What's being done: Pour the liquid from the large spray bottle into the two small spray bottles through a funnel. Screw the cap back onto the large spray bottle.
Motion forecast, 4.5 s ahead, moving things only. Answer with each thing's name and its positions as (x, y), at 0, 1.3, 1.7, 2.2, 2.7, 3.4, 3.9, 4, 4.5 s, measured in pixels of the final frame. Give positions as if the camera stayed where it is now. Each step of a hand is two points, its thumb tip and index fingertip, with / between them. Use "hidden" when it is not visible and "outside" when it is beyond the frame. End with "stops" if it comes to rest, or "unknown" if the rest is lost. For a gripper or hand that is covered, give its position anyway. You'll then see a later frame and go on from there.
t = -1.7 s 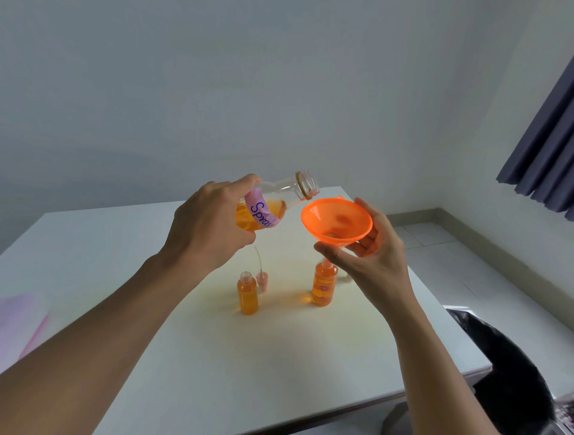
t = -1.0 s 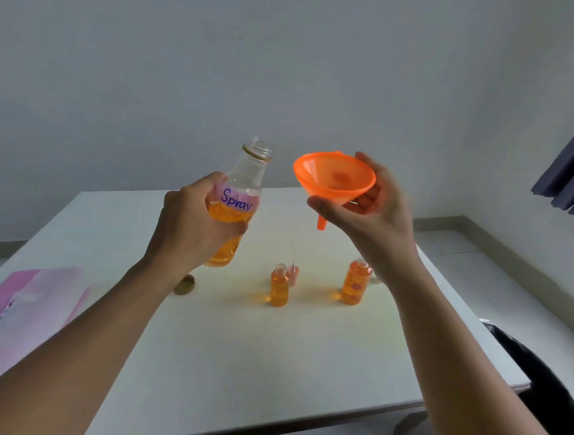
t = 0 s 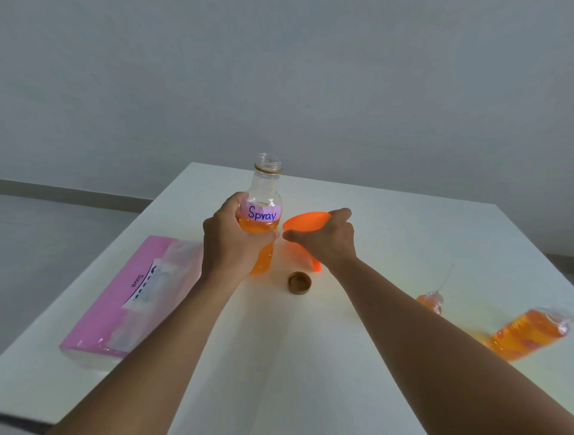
orange funnel: (307, 229) (324, 232) stops
gold screw cap: (300, 283) hidden (269, 155) (262, 159) (264, 161) (269, 163) (267, 165) (266, 165) (272, 163)
left hand: (279, 229)/(246, 193) (275, 249)/(244, 219) (275, 247)/(248, 218) (274, 247)/(248, 220) (274, 248)/(249, 222) (276, 248)/(255, 225) (277, 248)/(256, 227) (277, 248)/(254, 226) (300, 297)/(308, 272)
right hand: (283, 231)/(331, 215) (305, 245)/(303, 225) (261, 162)/(273, 147) (245, 172)/(287, 166) (286, 157)/(261, 157) (256, 168)/(277, 158) (252, 154)/(288, 169) (255, 148)/(299, 178) (468, 261)/(461, 254)

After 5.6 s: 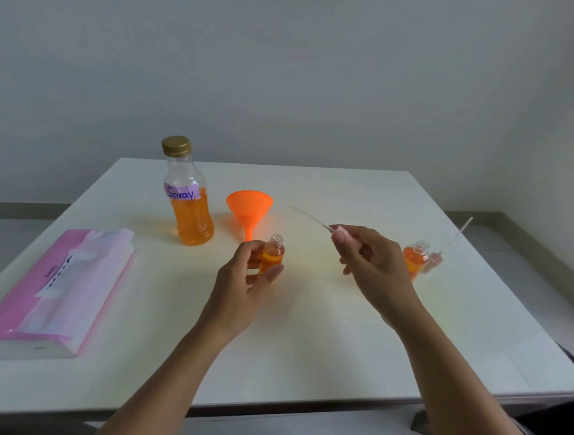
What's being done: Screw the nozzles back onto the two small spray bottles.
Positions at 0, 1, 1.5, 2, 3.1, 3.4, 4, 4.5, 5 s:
small slim spray bottle: (272, 257) (279, 260) (299, 271) (301, 272) (299, 277) (299, 279) (305, 264) (311, 265) (311, 265)
pink spray nozzle with tube: (344, 237) (328, 247) (326, 258) (328, 255) (330, 264) (327, 265) (310, 243) stops
clear nozzle cover: hidden (339, 244) (338, 245) (337, 247) (341, 260) (338, 261) (311, 233) (315, 237) (315, 237)
left hand: (280, 265)/(270, 246) (289, 271)/(283, 246) (312, 282)/(310, 259) (313, 281)/(306, 258) (312, 286)/(305, 257) (312, 289)/(308, 262) (318, 273)/(303, 253) (375, 312)/(362, 282) (415, 276)/(404, 257)
right hand: (334, 232)/(330, 229) (319, 256)/(315, 232) (324, 264)/(318, 258) (324, 256)/(330, 259) (322, 267)/(322, 262) (322, 266)/(322, 270) (366, 271)/(366, 256) (438, 314)/(429, 318) (430, 256)/(432, 260)

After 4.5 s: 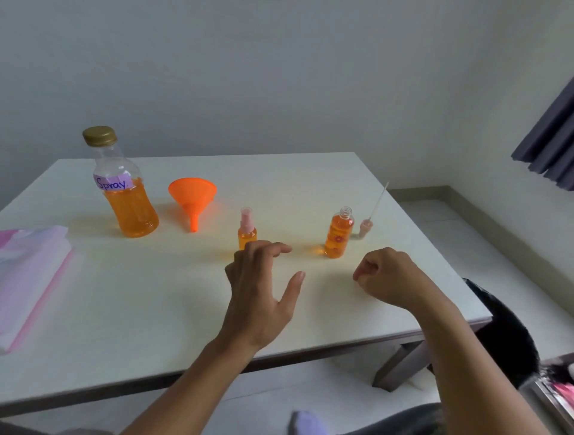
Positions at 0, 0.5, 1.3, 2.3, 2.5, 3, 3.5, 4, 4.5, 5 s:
small spray bottle with pink print: (338, 235) (338, 233) (258, 260) (268, 267) (269, 259) (268, 259) (271, 262) (274, 259) (271, 256) (275, 267)
pale pink spray nozzle with tube: (365, 227) (366, 225) (346, 200) (298, 240) (295, 230) (294, 234) (298, 237) (297, 227) (291, 225) (287, 231)
clear nozzle cover: hidden hidden (362, 199) (309, 231) (305, 221) (303, 225) (306, 227) (305, 218) (300, 216) (344, 196)
left hand: (303, 274)/(290, 248) (345, 240)/(337, 226) (271, 265)/(269, 240) (282, 274)/(283, 247) (283, 268)/(284, 240) (281, 269)/(281, 242) (285, 269)/(288, 248) (289, 265)/(286, 243) (292, 265)/(282, 240) (294, 269)/(278, 225)
right hand: (368, 272)/(361, 277) (361, 223)/(364, 226) (342, 202)/(344, 193) (286, 242)/(284, 224) (292, 242)/(299, 200) (289, 242)/(291, 208) (295, 238)/(294, 205) (292, 232)/(301, 195) (290, 224)/(291, 220) (335, 201)/(332, 198)

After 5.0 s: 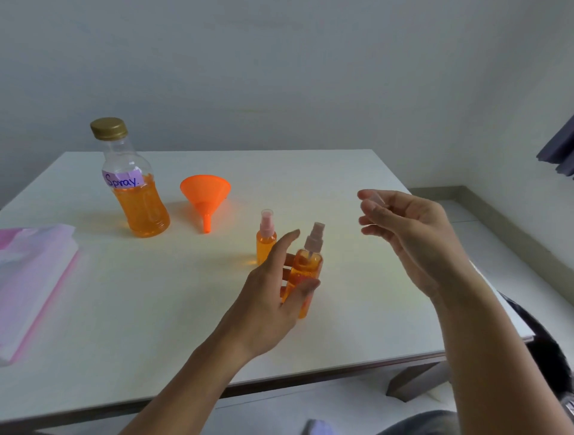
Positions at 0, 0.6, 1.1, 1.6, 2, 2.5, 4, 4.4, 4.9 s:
small spray bottle with pink print: (302, 279) (327, 265) (328, 253) (327, 250) (332, 256) (331, 252) (121, 244) (127, 243) (127, 243)
pale pink spray nozzle with tube: (315, 239) (331, 228) (334, 227) (334, 227) (350, 234) (349, 233) (108, 210) stops
clear nozzle cover: (377, 200) (376, 238) (394, 230) (391, 225) (370, 216) (356, 223) (102, 200) stops
left hand: (321, 281)/(303, 230) (350, 256)/(331, 207) (343, 234)/(337, 210) (342, 233)/(336, 209) (364, 248)/(338, 250) (358, 249)/(343, 252) (136, 231)/(115, 214) (152, 238)/(92, 208) (247, 264)/(238, 234)
right hand: (367, 205)/(362, 201) (368, 241)/(367, 233) (383, 234)/(383, 223) (380, 228)/(380, 216) (365, 223)/(365, 206) (360, 225)/(348, 214) (265, 309)/(252, 296) (272, 295)/(259, 284) (288, 227)/(286, 214)

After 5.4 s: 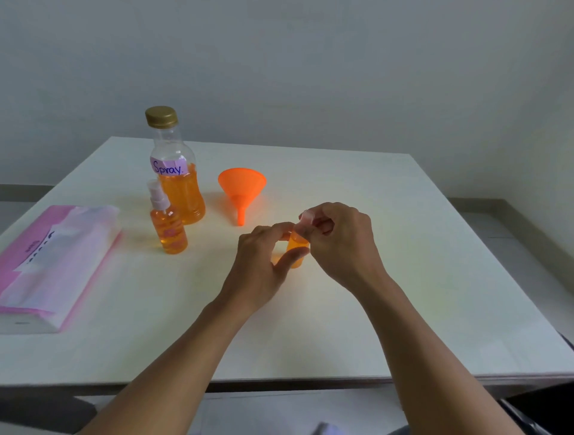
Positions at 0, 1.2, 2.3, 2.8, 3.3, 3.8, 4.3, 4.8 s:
small slim spray bottle: (297, 249) (298, 255) (304, 263) (302, 252) (291, 255) (300, 249) (310, 243) (313, 241)
pink spray nozzle with tube: (305, 223) (301, 218) (308, 226) (324, 234) (299, 227) (316, 222) (325, 222) (331, 219)
clear nozzle cover: (307, 217) (359, 206) (370, 224) (377, 223) (375, 222) (378, 222) (399, 213) (395, 211)
left hand: (305, 248)/(298, 227) (298, 234)/(307, 215) (310, 224)/(320, 209) (339, 246)/(313, 219) (314, 225)/(305, 229) (331, 242)/(318, 199) (323, 234)/(333, 208) (333, 225)/(328, 210)
right hand: (309, 224)/(303, 227) (355, 213)/(349, 210) (366, 225)/(362, 219) (369, 226)/(367, 217) (367, 224)/(365, 217) (371, 224)/(369, 217) (394, 213)/(391, 205) (387, 213)/(385, 203)

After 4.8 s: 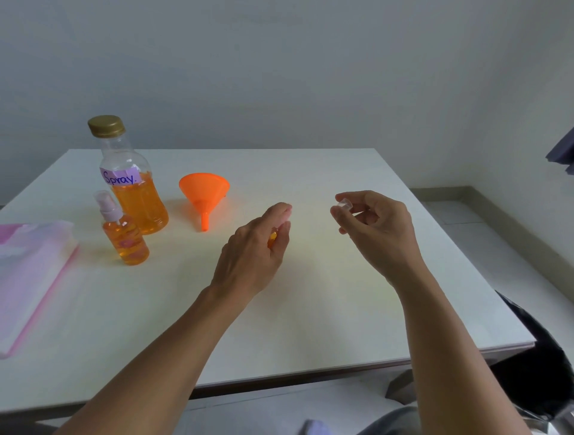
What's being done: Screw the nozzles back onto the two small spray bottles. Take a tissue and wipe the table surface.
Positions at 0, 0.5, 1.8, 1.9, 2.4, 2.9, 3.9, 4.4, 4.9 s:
small slim spray bottle: (273, 240) (264, 258) (162, 266) (132, 271) (121, 275) (121, 275) (121, 275) hidden hidden
pink spray nozzle with tube: (285, 217) (278, 233) (153, 241) (122, 244) (103, 248) (103, 248) (103, 248) hidden hidden
clear nozzle cover: (344, 204) (298, 217) (150, 229) (118, 233) (95, 238) (95, 238) (95, 238) hidden hidden
white tissue: hidden hidden hidden hidden hidden outside outside outside (208, 298)
left hand: (288, 222)/(284, 208) (285, 260)/(273, 241) (170, 260)/(159, 243) (146, 264)/(131, 249) (126, 290)/(87, 255) outside outside outside (128, 223)/(159, 222)
right hand: (340, 207)/(338, 198) (300, 220)/(300, 203) (279, 257)/(263, 251) (272, 263)/(257, 257) (210, 307)/(194, 306) (97, 355)/(80, 353) (39, 347)/outside (46, 272)/(100, 185) (250, 240)/(233, 241)

